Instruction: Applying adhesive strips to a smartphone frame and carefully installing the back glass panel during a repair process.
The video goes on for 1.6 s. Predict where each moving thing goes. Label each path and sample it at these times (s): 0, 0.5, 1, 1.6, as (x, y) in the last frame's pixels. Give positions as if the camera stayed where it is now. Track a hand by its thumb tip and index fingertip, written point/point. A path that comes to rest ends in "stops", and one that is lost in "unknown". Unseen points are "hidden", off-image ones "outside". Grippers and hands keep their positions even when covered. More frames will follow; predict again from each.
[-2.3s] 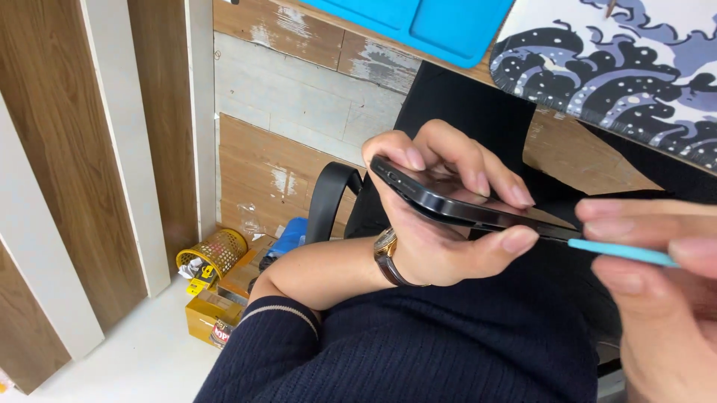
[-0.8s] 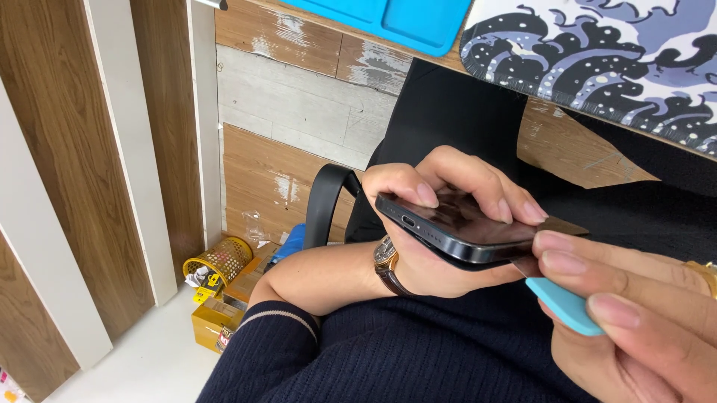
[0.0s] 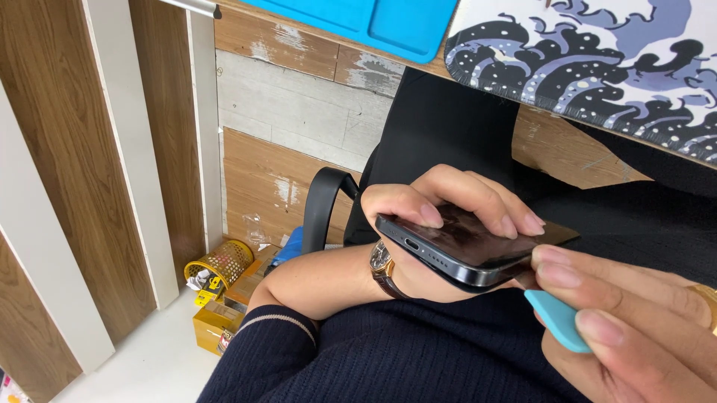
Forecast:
black smartphone: (470, 246) (474, 257) (475, 253) (495, 218)
teal pry tool with metal blade: (551, 313) (562, 333) (573, 326) (609, 290)
left hand: (531, 295)/(431, 221) (530, 305)/(430, 231) (537, 310)/(434, 221) (560, 276)/(465, 180)
right hand: (535, 289)/(592, 310) (564, 294)/(568, 279) (571, 305)/(621, 326) (604, 295)/(664, 274)

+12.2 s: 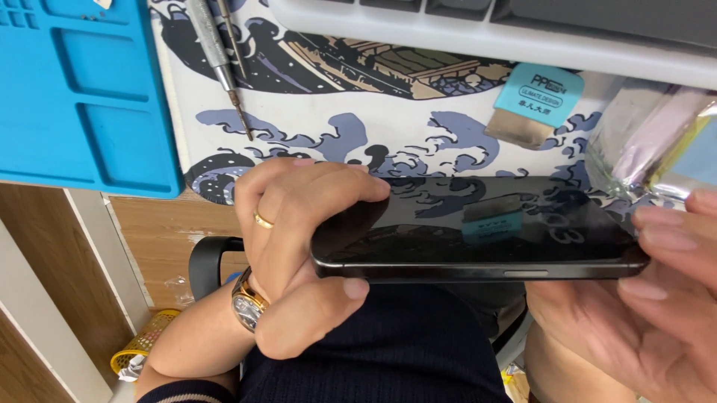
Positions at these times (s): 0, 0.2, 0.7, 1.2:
black smartphone: (476, 229) (485, 224) (513, 208) (524, 195)
left hand: (343, 268)/(348, 260) (353, 274)/(385, 185) (402, 188)/(375, 273) (433, 172)/(396, 245)
right hand: (528, 248)/(640, 285) (549, 263)/(668, 272) outside/(681, 247) (699, 207)/(658, 197)

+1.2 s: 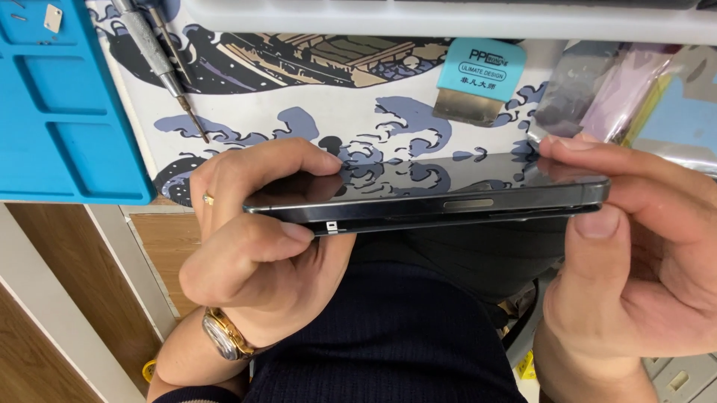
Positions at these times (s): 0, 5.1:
black smartphone: (426, 193) (393, 282)
left hand: (337, 177)/(282, 251) (272, 292)/(264, 260)
right hand: (601, 192)/(577, 182) outside

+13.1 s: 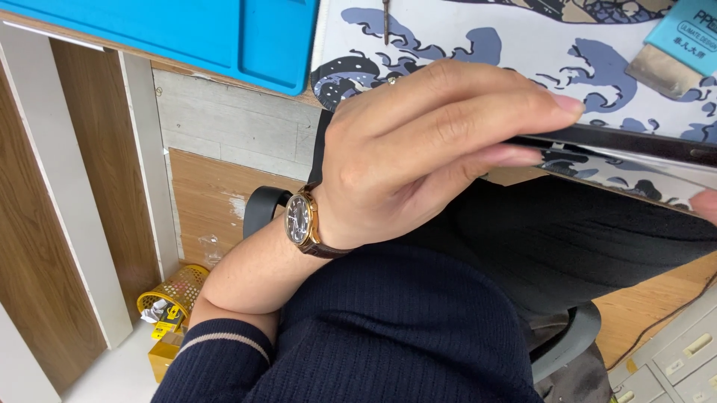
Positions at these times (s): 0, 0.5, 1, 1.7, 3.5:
black smartphone: (633, 148) (678, 161) (711, 154) outside (610, 111)
left hand: (537, 140)/(559, 107) (528, 143)/(530, 131) (619, 191)/(625, 182) (689, 199)/(658, 189) (571, 129)/(572, 13)

